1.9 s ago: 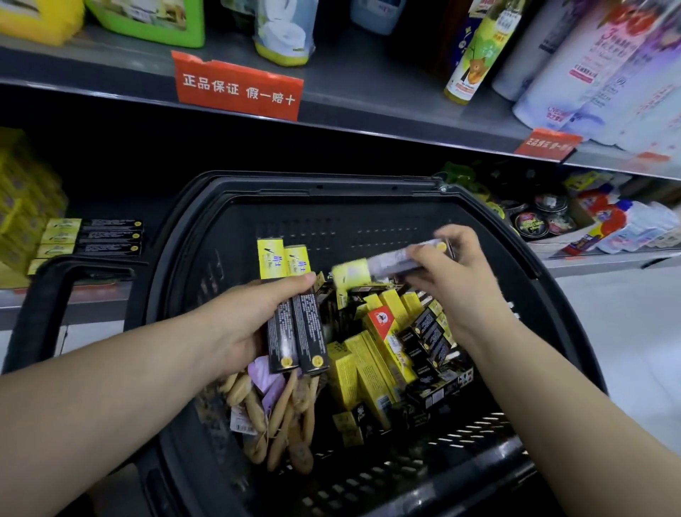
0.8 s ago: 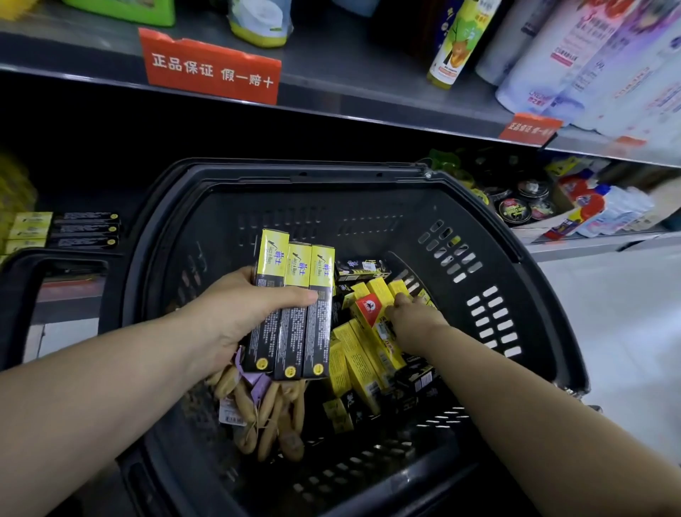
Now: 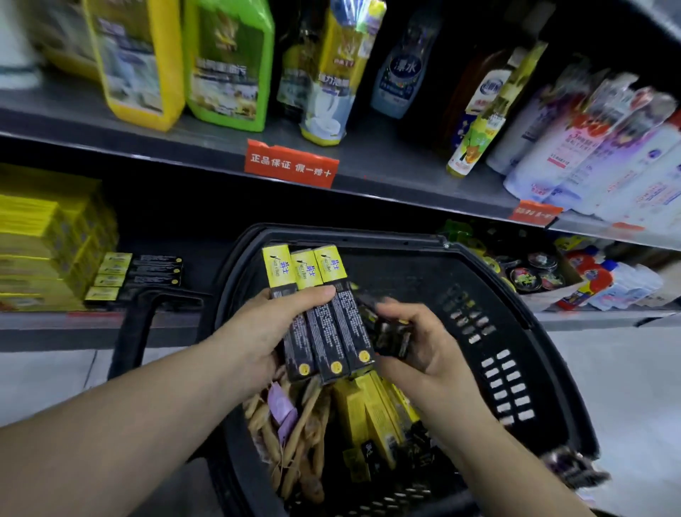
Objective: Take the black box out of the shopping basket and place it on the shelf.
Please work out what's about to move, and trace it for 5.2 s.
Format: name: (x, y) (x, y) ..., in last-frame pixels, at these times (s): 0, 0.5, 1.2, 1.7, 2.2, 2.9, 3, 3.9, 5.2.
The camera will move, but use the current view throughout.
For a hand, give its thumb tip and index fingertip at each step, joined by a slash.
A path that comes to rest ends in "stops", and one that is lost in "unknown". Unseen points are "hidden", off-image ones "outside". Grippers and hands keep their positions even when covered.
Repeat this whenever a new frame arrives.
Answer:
black box with yellow end: (289, 314) (130, 291) (1, 298) (5, 313) (24, 312) (64, 299) (66, 297) (53, 298) (67, 294)
black box with yellow end: (320, 317) (161, 283) (29, 281) (26, 293) (41, 294) (80, 284) (79, 282) (67, 283) (84, 277)
black box with yellow end: (346, 309) (204, 268) (69, 265) (60, 282) (74, 283) (172, 223) (164, 221) (145, 237) (147, 242)
black box with yellow end: (383, 328) (216, 255) (137, 222) (144, 247) (132, 247) (83, 235) (83, 235) hidden hidden
left hand: (340, 292)/(318, 293) (183, 252)/(177, 252) (34, 245)/(30, 270) (35, 271)/(16, 276) (49, 271)/(36, 276) (89, 258)/(77, 268) (91, 256)/(73, 266) (86, 261)/(67, 265) (88, 252)/(77, 262)
right hand: (367, 365)/(372, 313) (239, 304)/(259, 314) (145, 227)/(159, 230) (168, 253)/(163, 244) (163, 250)/(150, 238) (174, 232)/(183, 218) (171, 227)/(174, 211) (171, 255)/(160, 229) (175, 256)/(166, 246)

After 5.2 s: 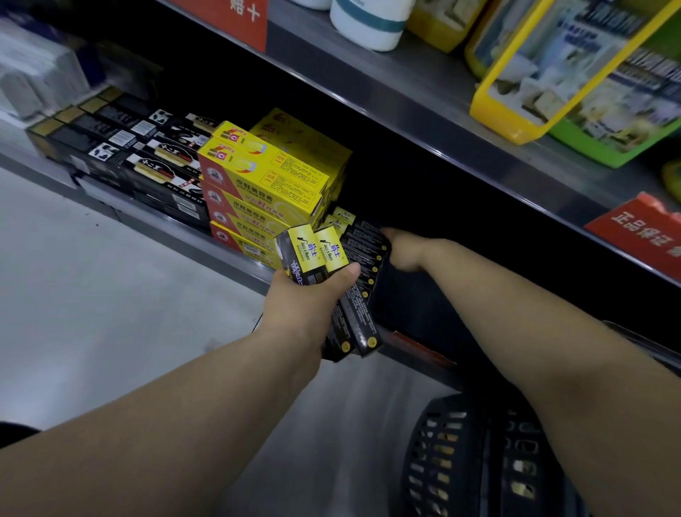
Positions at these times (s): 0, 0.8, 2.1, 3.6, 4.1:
black box with yellow end: (318, 291) (348, 288) (358, 282) (339, 270) (439, 332)
black box with yellow end: (349, 290) (389, 208) (365, 222) (361, 220) hidden
left hand: (358, 259)/(331, 255) (361, 258)/(347, 264) (369, 257)/(345, 265) (393, 311)/(400, 315) outside
right hand: (383, 257)/(374, 239) (397, 215)/(403, 199) (390, 244)/(376, 228) (358, 287)/(358, 254) (674, 454)/(674, 442)

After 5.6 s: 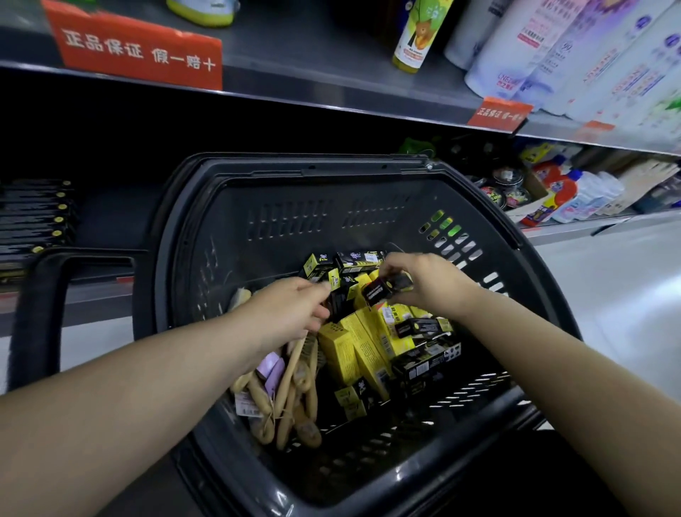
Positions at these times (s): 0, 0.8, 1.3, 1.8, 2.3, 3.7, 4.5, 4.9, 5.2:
black box with yellow end: (385, 287) (310, 291) (293, 277) (287, 274) (285, 282) (69, 250) outside outside outside
black box with yellow end: hidden hidden (322, 258) (322, 259) (311, 277) (117, 226) outside outside outside
black box with yellow end: hidden hidden hidden hidden hidden (241, 161) outside outside outside
left hand: (331, 282)/(333, 299) (317, 270)/(319, 288) (310, 243)/(325, 263) (325, 258)/(314, 256) (328, 261)/(320, 274) (109, 188)/(156, 211) outside outside outside
right hand: (388, 301)/(380, 276) (427, 324)/(406, 314) (349, 264)/(319, 264) (321, 270)/(310, 252) (367, 304)/(339, 277) (279, 109)/(284, 128) outside outside outside

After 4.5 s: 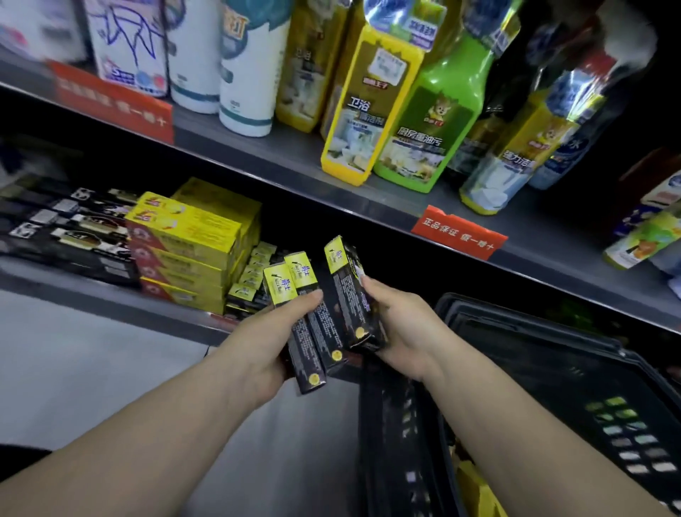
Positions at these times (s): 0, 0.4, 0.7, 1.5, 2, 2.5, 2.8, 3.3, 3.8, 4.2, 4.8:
black box with yellow end: (295, 328) (267, 321) (245, 329) (237, 336) (248, 323) (254, 323) (251, 324) (260, 292) (262, 300) stops
black box with yellow end: (316, 310) (286, 305) (260, 312) (251, 321) (262, 307) (288, 256) (275, 275) (276, 267) stops
black box with yellow end: (352, 292) (320, 279) (309, 261) (268, 300) (267, 295) (267, 290) stops
left hand: (328, 296)/(328, 300) (297, 291)/(292, 297) (266, 300)/(256, 310) (252, 313)/(246, 322) (263, 295)/(262, 299) (256, 292)/(258, 311) (247, 300)/(257, 313) (255, 284)/(266, 300) (266, 310)/(273, 305) (265, 316)/(273, 309) (259, 309)/(263, 300)
right hand: (355, 278)/(332, 283) (297, 263)/(297, 267) (301, 269)/(313, 253) (287, 318)/(275, 277) (259, 310)/(260, 299) (294, 271)/(297, 252) (280, 283)/(281, 263) (270, 317)/(261, 291) (288, 278)/(280, 262) (287, 281)/(280, 258) (304, 267)/(302, 270)

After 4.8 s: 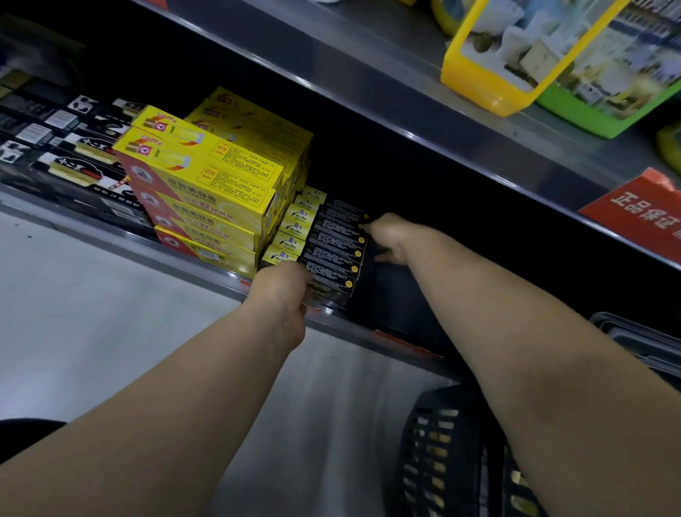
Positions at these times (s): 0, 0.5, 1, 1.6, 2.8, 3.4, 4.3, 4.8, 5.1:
black box with yellow end: hidden hidden hidden hidden (640, 507) (600, 471) (655, 516) (612, 477) (624, 485)
black box with yellow end: hidden hidden hidden hidden hidden hidden (675, 516) outside outside
left hand: (302, 286)/(310, 279) (310, 276)/(312, 268) (522, 348)/(559, 341) outside (656, 478)/(648, 497) (658, 481)/(621, 445) outside (661, 456)/(630, 465) (656, 462)/(650, 470)
right hand: (362, 228)/(357, 230) (372, 228)/(359, 228) (548, 318)/(537, 301) outside outside (575, 445)/(558, 403) outside/(668, 444) outside/(635, 494) (623, 429)/(591, 441)

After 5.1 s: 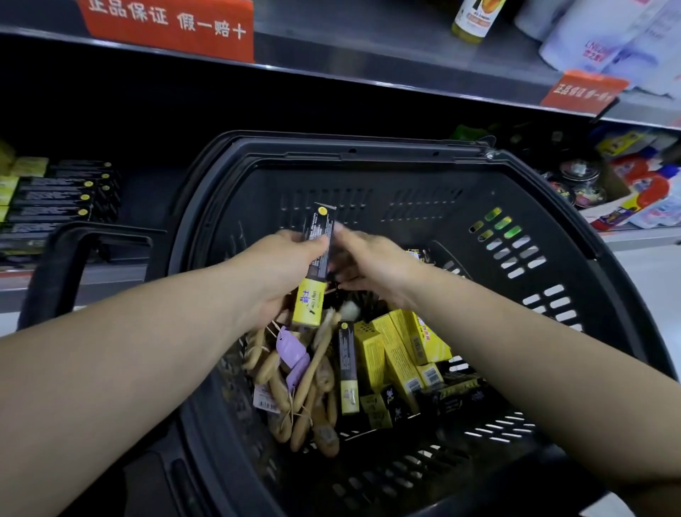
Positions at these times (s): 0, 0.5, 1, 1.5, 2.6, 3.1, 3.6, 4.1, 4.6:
black box with yellow end: (315, 267) (314, 274) (315, 289) (313, 273) (15, 206) outside outside outside outside
black box with yellow end: (348, 368) (345, 372) (337, 313) (333, 289) hidden outside outside outside outside
black box with yellow end: (383, 407) (383, 407) (383, 407) (380, 406) outside outside (49, 128) (44, 167) outside
left hand: (329, 236)/(328, 245) (331, 245)/(326, 251) (366, 312)/(337, 295) (364, 282)/(332, 272) (86, 179)/(122, 181) outside outside outside outside
right hand: (323, 229)/(321, 254) (345, 340)/(321, 334) (352, 312)/(359, 261) (372, 403)/(370, 382) (53, 169)/(111, 168) outside/(42, 121) (59, 117)/(85, 110) (73, 181)/(67, 160) outside

